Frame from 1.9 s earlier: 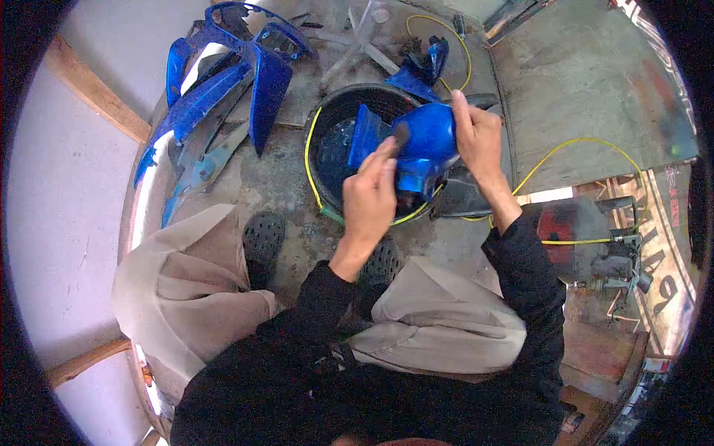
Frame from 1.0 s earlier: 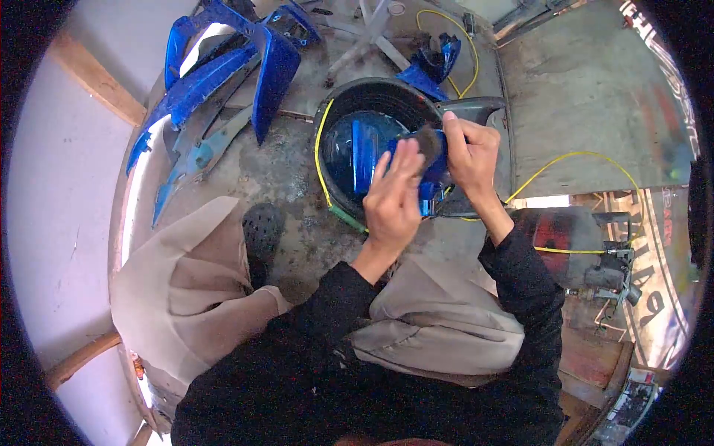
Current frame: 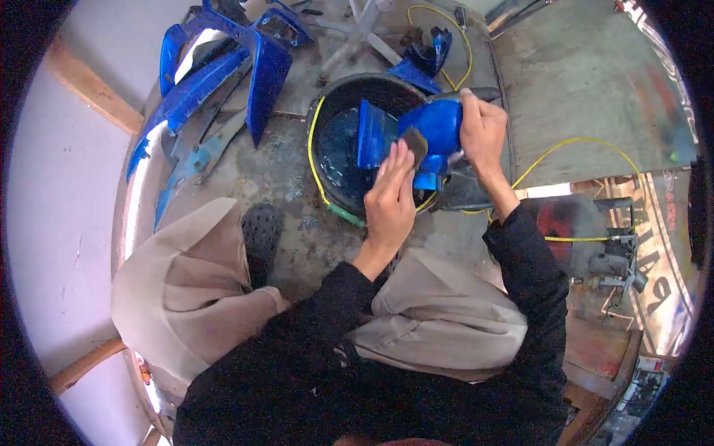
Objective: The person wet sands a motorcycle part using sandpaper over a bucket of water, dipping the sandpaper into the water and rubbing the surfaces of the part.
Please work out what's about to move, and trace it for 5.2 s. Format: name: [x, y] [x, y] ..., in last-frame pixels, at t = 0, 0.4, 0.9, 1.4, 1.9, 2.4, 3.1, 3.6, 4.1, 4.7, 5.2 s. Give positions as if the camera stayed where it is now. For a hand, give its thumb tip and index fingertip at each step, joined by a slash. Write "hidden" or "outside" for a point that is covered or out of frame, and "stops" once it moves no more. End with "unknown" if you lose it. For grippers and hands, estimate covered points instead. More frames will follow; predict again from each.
dark sandpaper piece: [413, 145] [413, 147] [420, 133] [426, 104] [414, 144] [407, 142] [360, 134] [348, 131] [404, 143] [405, 124] [409, 137]
left hand: [409, 173]/[412, 151] [408, 168]/[411, 149] [412, 159]/[414, 137] [417, 131]/[419, 107] [405, 167]/[410, 147] [399, 166]/[402, 147] [358, 134]/[356, 124] [347, 132]/[335, 118] [408, 163]/[409, 145] [407, 142]/[408, 134] [414, 153]/[415, 142]
right hand: [467, 87]/[468, 114] [462, 89]/[464, 112] [454, 96]/[455, 117] [450, 96]/[455, 120] [462, 88]/[466, 112] [470, 86]/[475, 114] [463, 90]/[469, 118] [468, 88]/[472, 115] [466, 88]/[472, 114] [475, 89]/[475, 120] [480, 85]/[479, 114]

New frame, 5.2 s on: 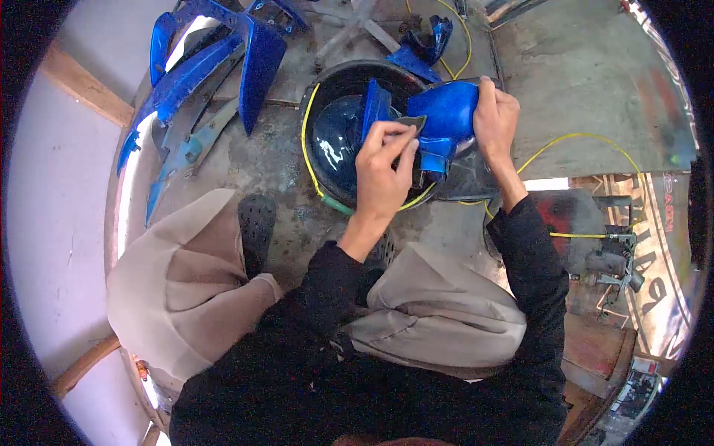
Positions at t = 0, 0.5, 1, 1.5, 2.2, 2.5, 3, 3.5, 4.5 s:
dark sandpaper piece: [408, 127] [394, 135] [408, 124] [414, 133] [433, 112] [417, 121] [425, 108] [424, 109] [401, 143]
left hand: [414, 145]/[414, 133] [409, 133]/[401, 118] [410, 140]/[411, 123] [419, 147]/[424, 129] [440, 127]/[447, 110] [425, 132]/[430, 114] [434, 123]/[436, 107] [434, 121]/[439, 106] [413, 149]/[414, 136]
right hand: [484, 76]/[482, 106] [457, 68]/[465, 88] [459, 73]/[460, 97] [452, 77]/[459, 92] [453, 76]/[458, 90] [451, 76]/[457, 85] [449, 79]/[455, 87] [447, 83]/[453, 92] [447, 80]/[454, 94]

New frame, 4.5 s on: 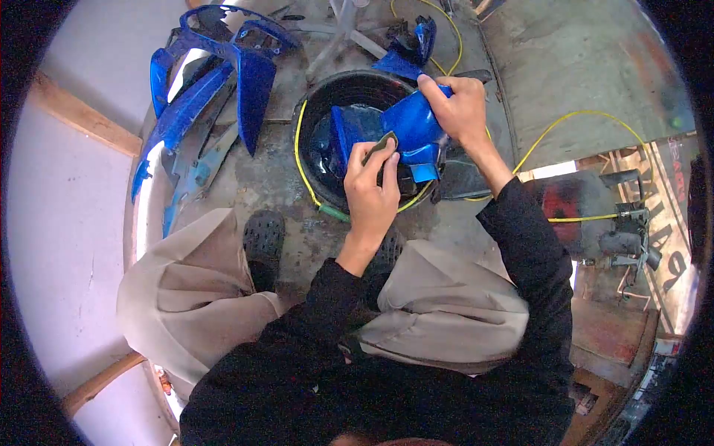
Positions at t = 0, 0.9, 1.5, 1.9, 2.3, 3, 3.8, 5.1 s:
dark sandpaper piece: [382, 146] [384, 133] [384, 131] [382, 128] [385, 138] [382, 119] [384, 139] [383, 135]
left hand: [394, 150]/[394, 137] [385, 137]/[383, 134] [387, 136]/[385, 134] [385, 132]/[383, 129] [388, 140]/[386, 139] [387, 121]/[386, 119] [389, 142]/[388, 140] [389, 149]/[392, 134]

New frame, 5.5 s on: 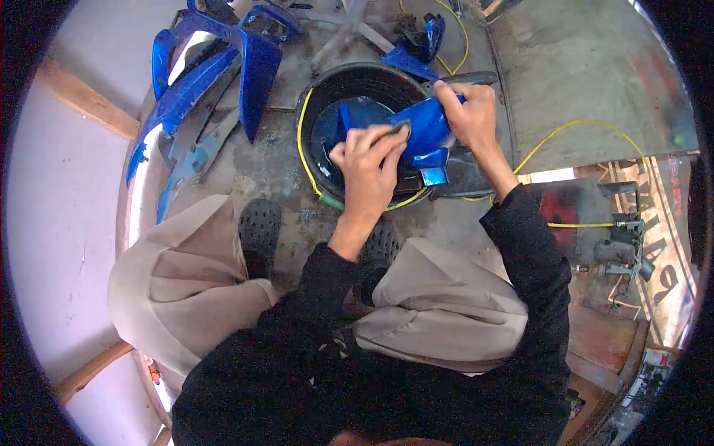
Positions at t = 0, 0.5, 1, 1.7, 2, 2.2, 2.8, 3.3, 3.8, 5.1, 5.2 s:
dark sandpaper piece: [398, 130] [407, 124] [413, 99] [407, 105] [393, 145] [360, 116] [410, 135] [405, 133] [404, 117] [373, 115] [401, 108]
left hand: [402, 145]/[405, 132] [411, 141]/[412, 127] [414, 117]/[417, 103] [410, 123]/[412, 109] [396, 160]/[399, 148] [360, 133]/[362, 120] [412, 154]/[415, 128] [410, 153]/[412, 127] [411, 137]/[414, 112] [369, 131]/[370, 116] [402, 123]/[401, 103]
right hand: [435, 83]/[442, 95] [435, 85]/[443, 94] [432, 86]/[440, 93] [433, 85]/[439, 94] [434, 82]/[442, 93] [435, 83]/[445, 97] [442, 79]/[448, 90] [435, 82]/[441, 90] [441, 80]/[446, 92] [447, 74]/[455, 94] [446, 74]/[454, 92]

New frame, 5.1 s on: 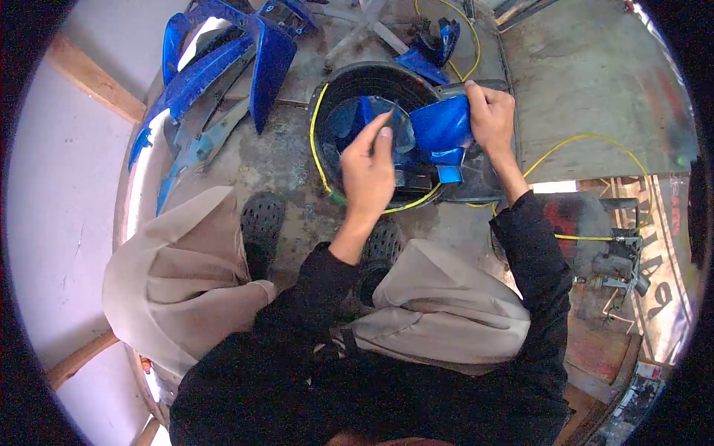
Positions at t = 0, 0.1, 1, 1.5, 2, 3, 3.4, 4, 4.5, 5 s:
blue motorcycle handlebar cover: [422, 136] [423, 137] [433, 132] [424, 135] [432, 131] [428, 129] [430, 128] [428, 130] [429, 129] [436, 124]
dark sandpaper piece: [392, 115] [420, 110] [436, 101] [416, 131] [435, 112] [434, 120] [438, 120] [423, 133] [385, 125] hidden
left hand: [387, 131]/[388, 115] [420, 125]/[420, 105] [437, 130]/[444, 108] [417, 147]/[421, 125] [439, 131]/[443, 110] [433, 142]/[440, 118] [436, 142]/[445, 119] [414, 151]/[420, 130] [359, 116]/[367, 106] [346, 95]/[349, 92]
right hand: [466, 81]/[472, 100] [466, 81]/[471, 99] [475, 83]/[478, 103] [471, 77]/[476, 97] [478, 82]/[480, 105] [479, 80]/[480, 101] [483, 78]/[483, 99] [484, 79]/[488, 105] [485, 79]/[486, 102] [495, 76]/[493, 99]

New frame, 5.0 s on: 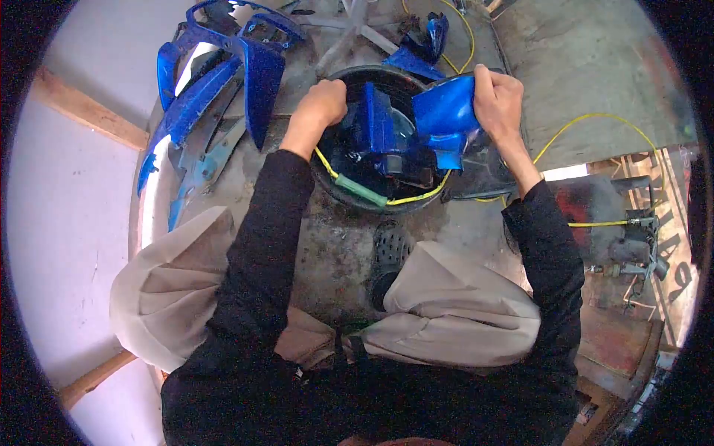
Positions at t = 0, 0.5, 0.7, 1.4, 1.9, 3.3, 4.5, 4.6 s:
blue motorcycle handlebar cover: [424, 123] [422, 104] [431, 94] [438, 111] [417, 120] [452, 98] [414, 121] [415, 122]
dark sandpaper piece: hidden hidden hidden [361, 155] [403, 78] hidden [441, 57] [451, 60]
left hand: [335, 103]/[338, 100] [340, 173]/[339, 169] [346, 176]/[348, 173] [348, 161]/[357, 160] [398, 66]/[421, 66] [351, 142]/[348, 145] [435, 42]/[452, 41] [449, 47]/[465, 46]
right hand: [478, 64]/[480, 88] [480, 40]/[481, 67] [484, 20]/[484, 47] [477, 34]/[489, 68] [455, 44]/[458, 72] [511, 30]/[509, 56] [456, 49]/[456, 68] [455, 54]/[456, 65]

